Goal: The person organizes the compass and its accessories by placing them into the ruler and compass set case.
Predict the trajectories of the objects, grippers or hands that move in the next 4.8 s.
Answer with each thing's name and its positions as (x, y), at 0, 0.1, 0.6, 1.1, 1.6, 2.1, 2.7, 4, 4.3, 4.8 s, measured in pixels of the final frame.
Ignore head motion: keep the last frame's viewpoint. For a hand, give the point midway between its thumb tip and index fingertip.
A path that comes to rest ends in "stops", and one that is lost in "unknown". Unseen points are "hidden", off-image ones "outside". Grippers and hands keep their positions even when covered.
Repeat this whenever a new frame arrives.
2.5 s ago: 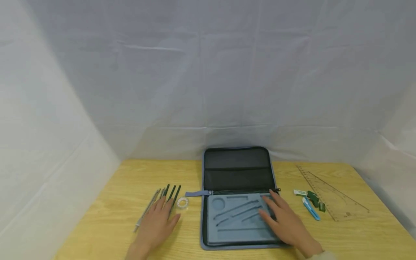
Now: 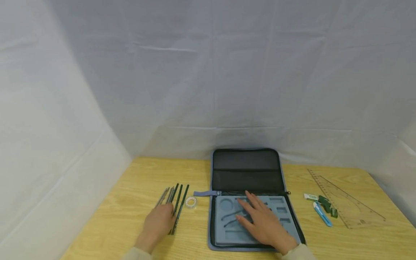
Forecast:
dark green pencil: (181, 209) (181, 209) (181, 208) (180, 208) (178, 207) (181, 201) (204, 198) (244, 215) (250, 222) (255, 230)
left hand: (170, 214) (171, 213) (173, 214) (171, 215) (169, 213) (171, 209) (191, 203) (226, 214) (230, 220) (233, 227)

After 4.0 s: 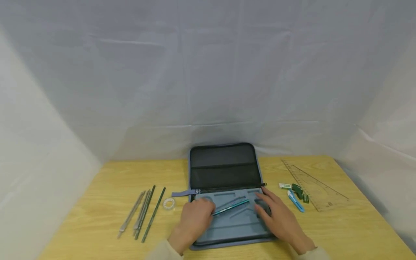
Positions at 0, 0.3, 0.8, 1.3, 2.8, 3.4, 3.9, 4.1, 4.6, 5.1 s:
dark green pencil: (223, 211) (229, 217) (234, 225) stops
left hand: (205, 212) (210, 218) (213, 225) (215, 227) (201, 226) (202, 228) (204, 224) (201, 219) (187, 210) (171, 209)
right hand: (248, 198) (250, 198) (252, 199) (253, 199) (253, 222) (253, 223) (251, 219) (251, 216) (245, 206) (237, 203)

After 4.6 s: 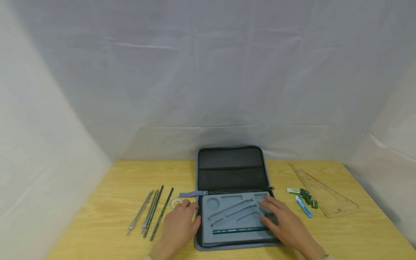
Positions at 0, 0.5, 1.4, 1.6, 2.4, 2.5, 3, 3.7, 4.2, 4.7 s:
dark green pencil: (162, 214) (162, 214) (162, 214) (162, 214) (160, 213) (159, 213) (162, 212) (170, 205) (190, 203) (211, 208)
left hand: (194, 211) (178, 208) (158, 212) (157, 216) (155, 221) (155, 221) (155, 221) (161, 215) (176, 212) (194, 213)
right hand: (252, 209) (244, 206) (231, 206) (228, 206) (224, 210) (225, 210) (227, 211) (232, 208) (241, 207) (250, 205)

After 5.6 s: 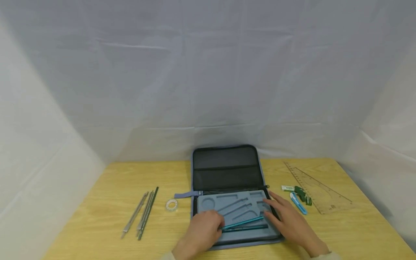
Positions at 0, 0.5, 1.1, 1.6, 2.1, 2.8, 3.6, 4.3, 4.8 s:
left hand: (213, 227) (219, 230) (216, 230) (208, 230) (208, 232) (206, 232) (198, 218) (170, 215) (157, 214)
right hand: (255, 203) (258, 205) (259, 208) (256, 225) (255, 227) (257, 228) (251, 211) (237, 210) (230, 211)

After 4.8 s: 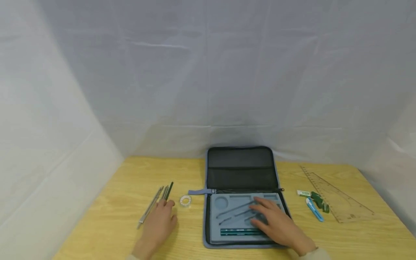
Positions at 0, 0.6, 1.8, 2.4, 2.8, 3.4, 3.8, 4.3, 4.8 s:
dark green pencil: (166, 199) (164, 204) (167, 206) (189, 199) (203, 201) (223, 206) (230, 212) (243, 221) (250, 229)
left hand: (171, 209) (159, 215) (157, 217) (176, 212) (186, 212) (202, 214) (209, 218) (219, 224) (227, 229)

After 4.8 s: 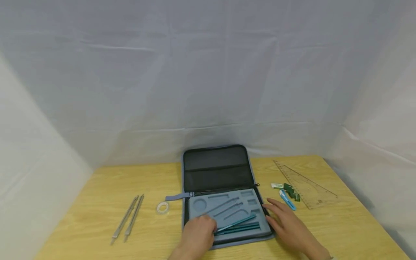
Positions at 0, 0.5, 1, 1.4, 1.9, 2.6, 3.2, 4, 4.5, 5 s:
left hand: (207, 230) (208, 230) (198, 230) (196, 232) (196, 232) (184, 215) (163, 215) (148, 218) (137, 218) (128, 217)
right hand: (257, 208) (257, 211) (251, 224) (247, 228) (246, 227) (239, 214) (232, 213) (224, 213) (218, 215) (216, 216)

